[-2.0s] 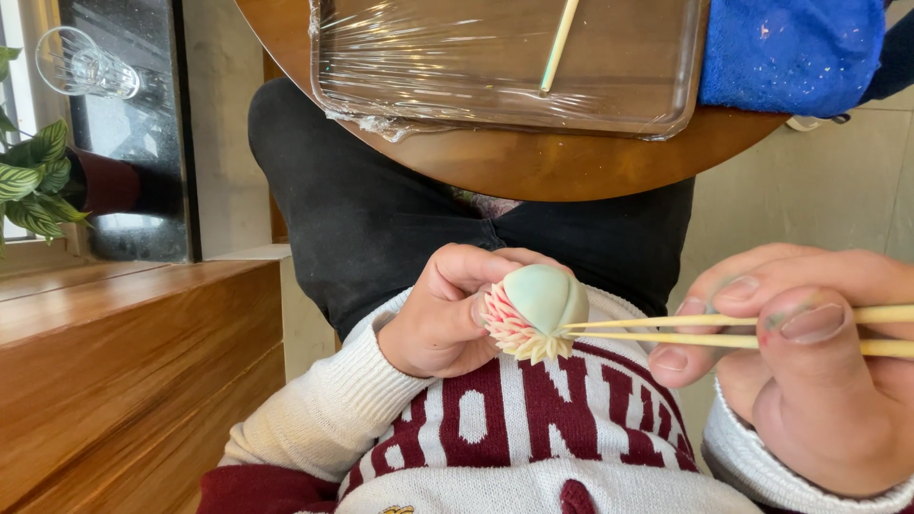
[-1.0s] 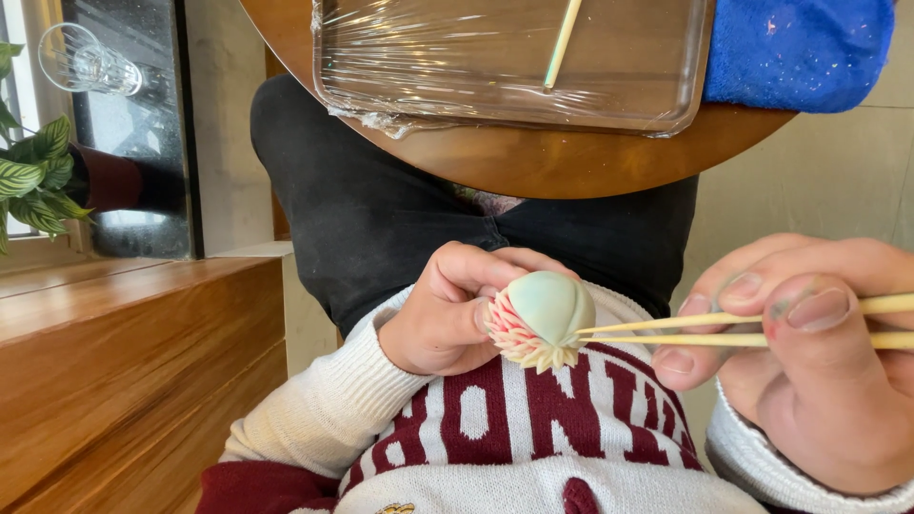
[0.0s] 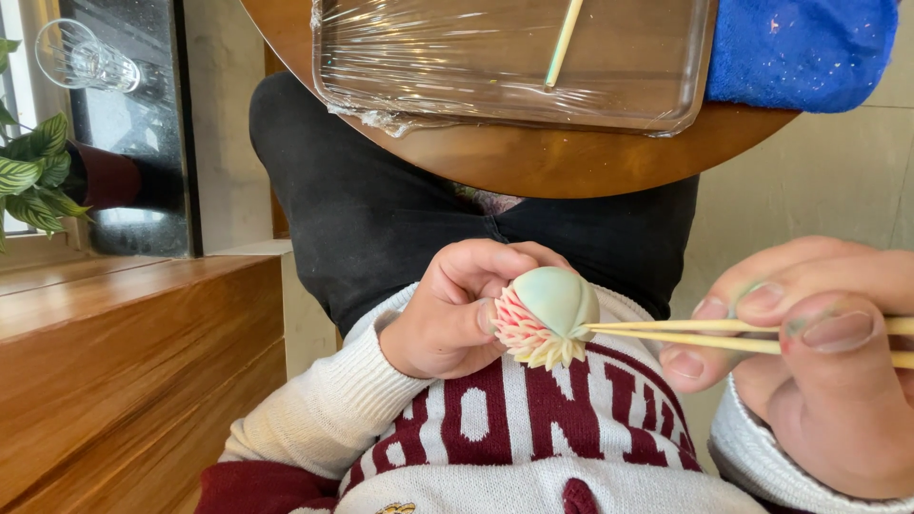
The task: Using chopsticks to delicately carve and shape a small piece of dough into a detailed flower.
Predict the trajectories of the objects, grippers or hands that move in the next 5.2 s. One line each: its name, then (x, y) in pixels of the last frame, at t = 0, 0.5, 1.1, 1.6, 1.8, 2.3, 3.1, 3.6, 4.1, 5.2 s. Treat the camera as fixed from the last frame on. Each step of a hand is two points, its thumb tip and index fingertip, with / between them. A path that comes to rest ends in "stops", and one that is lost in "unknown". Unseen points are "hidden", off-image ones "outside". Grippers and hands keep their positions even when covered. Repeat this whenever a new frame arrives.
pastel dough flower: (546, 316) (544, 312) (539, 298) (521, 291) (526, 285) (526, 286) (529, 270) (536, 269) (531, 261) (530, 253)
pair of pointed wooden chopsticks: (763, 336) (763, 337) (766, 327) outside outside outside outside outside outside (873, 249)
left hand: (499, 319)/(527, 268) (499, 316)/(530, 264) (487, 308)/(533, 252) (476, 303)/(526, 249) (485, 292)/(527, 242) (485, 288)/(532, 246) (484, 275)/(544, 238) (486, 271)/(546, 226) (497, 255)/(539, 241) (488, 248)/(528, 225)
right hand: (819, 307)/(767, 313) (838, 315)/(793, 314) (866, 323)/(839, 327) outside outside/(907, 91) outside outside outside outside (861, 188)/(856, 182)

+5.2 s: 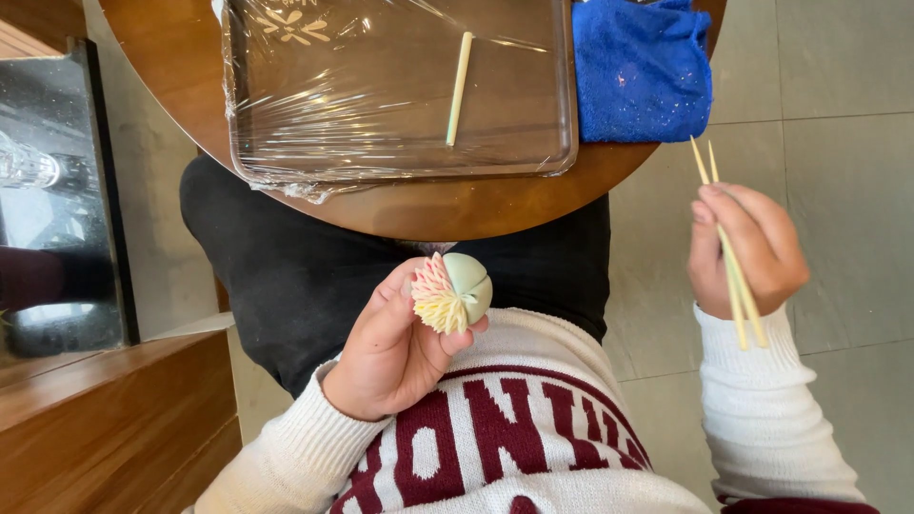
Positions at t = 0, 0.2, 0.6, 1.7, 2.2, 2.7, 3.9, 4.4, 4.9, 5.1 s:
pastel dough flower: (451, 291) (460, 290) (469, 291) (464, 321) (469, 325) (466, 326) (460, 328) (467, 330) (444, 313) (443, 312)
pair of pointed wooden chopsticks: (728, 246) (788, 253) (703, 270) (640, 339) (637, 338) (632, 340) (640, 339) (644, 319) (692, 123) (696, 119)
left hand: (411, 292)/(447, 265) (420, 287)/(462, 267) (429, 289)/(470, 261) (421, 320)/(473, 292) (427, 322)/(475, 288) (427, 321)/(472, 296) (419, 324)/(471, 297) (426, 328)/(463, 293) (407, 315)/(467, 287) (405, 316)/(463, 283)
right hand: (708, 198)/(704, 194) (758, 197)/(742, 192) (739, 258)/(705, 253) (690, 325)/(652, 324) (688, 323)/(653, 330) (682, 323)/(638, 329) (685, 336)/(671, 332) (596, 309)/(573, 300) (605, 110)/(604, 150) (595, 114)/(593, 153)

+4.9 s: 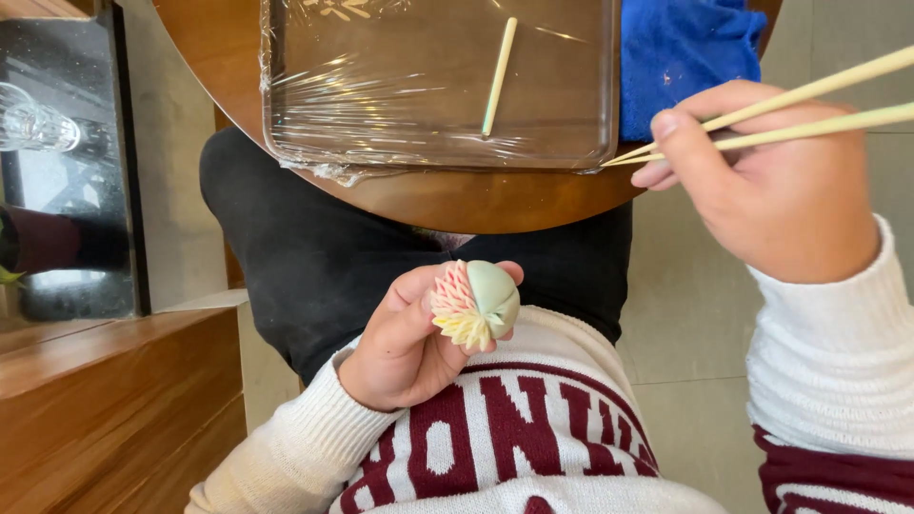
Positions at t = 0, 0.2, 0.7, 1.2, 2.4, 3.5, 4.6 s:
pastel dough flower: (476, 304) (474, 303) (475, 311) (478, 331) (482, 342) (482, 352) (479, 358)
pair of pointed wooden chopsticks: (757, 124) (760, 120) (701, 299) (668, 351) (657, 352) stops
left hand: (439, 304)/(499, 280) (436, 305)/(494, 275) (435, 313)/(463, 274) (436, 331)/(462, 302) (439, 338)/(463, 308) (439, 348)/(459, 315) (436, 352)/(469, 325)
right hand: (663, 105)/(655, 147) (651, 109)/(642, 149) (767, 279)/(722, 273) (730, 322)/(686, 334) (699, 325)/(670, 335) (691, 315)/(649, 323) (684, 314)/(652, 332)

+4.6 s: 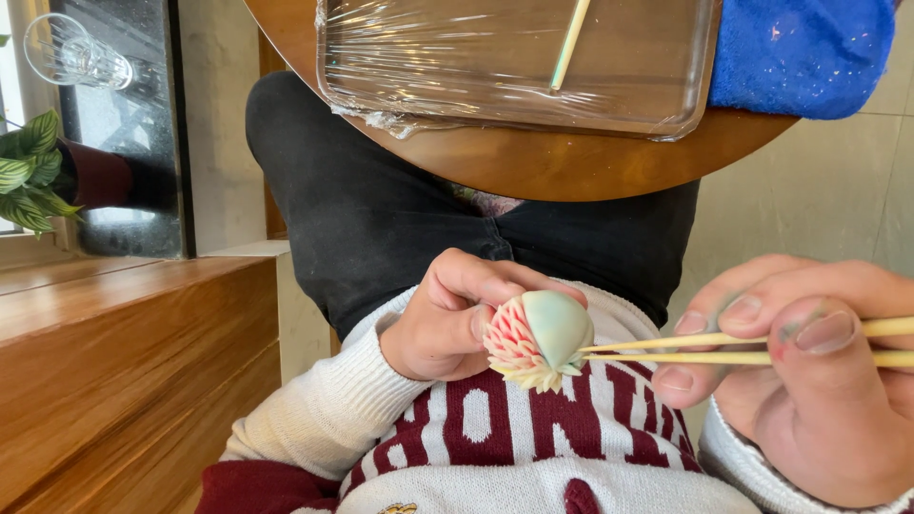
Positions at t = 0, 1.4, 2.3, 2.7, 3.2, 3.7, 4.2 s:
pastel dough flower: (538, 338) (538, 317) (522, 286) (502, 263) (516, 260) (542, 293) (543, 299)
pair of pointed wooden chopsticks: (757, 348) (759, 348) (785, 321) outside outside (840, 349) (783, 368)
left hand: (491, 326)/(530, 302) (492, 311)/(521, 280) (479, 287)/(541, 263) (483, 260)/(533, 241) (479, 272)/(517, 217) (502, 323)/(531, 243) (504, 324)/(532, 252)
right hand: (798, 314)/(750, 330) (826, 329)/(793, 338) (880, 311)/(861, 308) outside outside/(894, 131) outside (841, 389)/(810, 382)

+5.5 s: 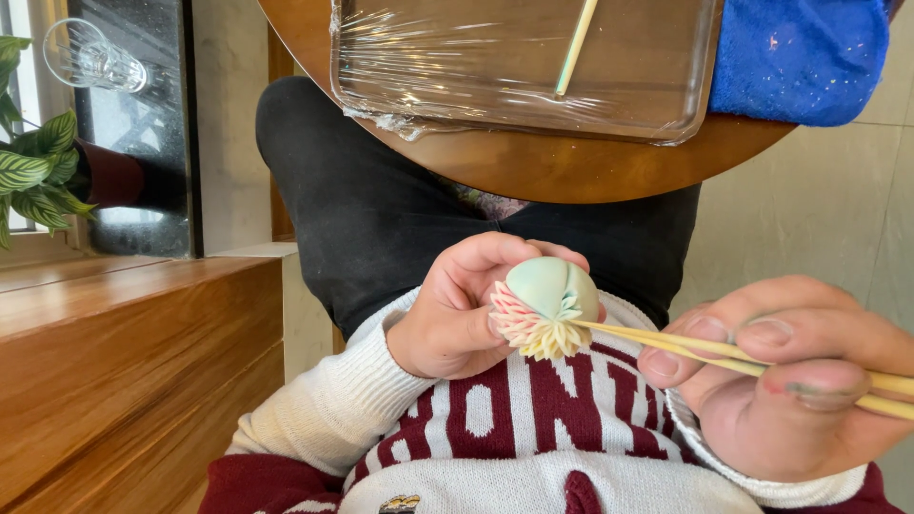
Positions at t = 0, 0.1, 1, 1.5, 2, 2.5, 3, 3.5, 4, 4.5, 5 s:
pastel dough flower: (544, 307) (543, 307) (541, 316) (542, 320) (541, 320) (540, 318) (534, 324) (533, 326) (538, 328) (541, 323) (549, 320)
left hand: (504, 326)/(531, 255) (503, 327)/(531, 256) (502, 335)/(528, 269) (508, 344)/(527, 284) (506, 344)/(525, 282) (507, 344)/(523, 280) (504, 347)/(517, 284) (498, 345)/(517, 285) (500, 348)/(521, 290) (504, 336)/(525, 283) (515, 336)/(534, 276)
right hand: (765, 358)/(776, 363) (770, 363)/(778, 361) (701, 374)/(840, 363) (694, 361)/(812, 373) (755, 348)/(801, 376) (816, 350)/(762, 384) (806, 346)/(757, 370) (793, 340)/(741, 356) (764, 331)/(756, 370) (699, 333)/(789, 371) (718, 339)/(819, 372)

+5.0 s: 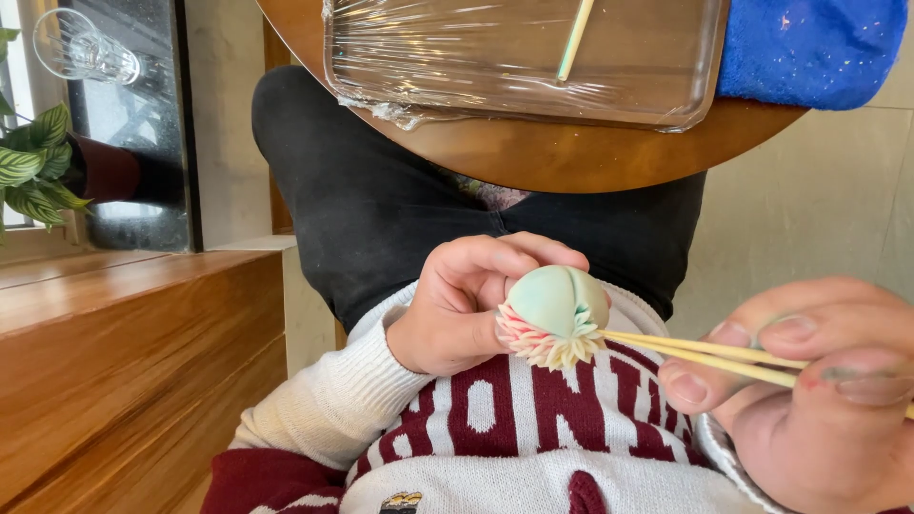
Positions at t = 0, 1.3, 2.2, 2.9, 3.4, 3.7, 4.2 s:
pastel dough flower: (553, 316) (549, 286) (550, 260) (536, 291) (536, 307) stops
pair of pointed wooden chopsticks: (764, 366) (826, 295) outside (844, 345) (765, 396) (754, 418) (748, 414)
left hand: (518, 332)/(536, 270) (509, 308)/(529, 240) (509, 270)/(564, 235) (506, 289)/(559, 276) (501, 294)/(552, 283) stops
right hand: (727, 334)/(838, 372) outside outside outside/(907, 389) (867, 447)/(790, 415) (820, 472)/(776, 407) (797, 453)/(733, 427)

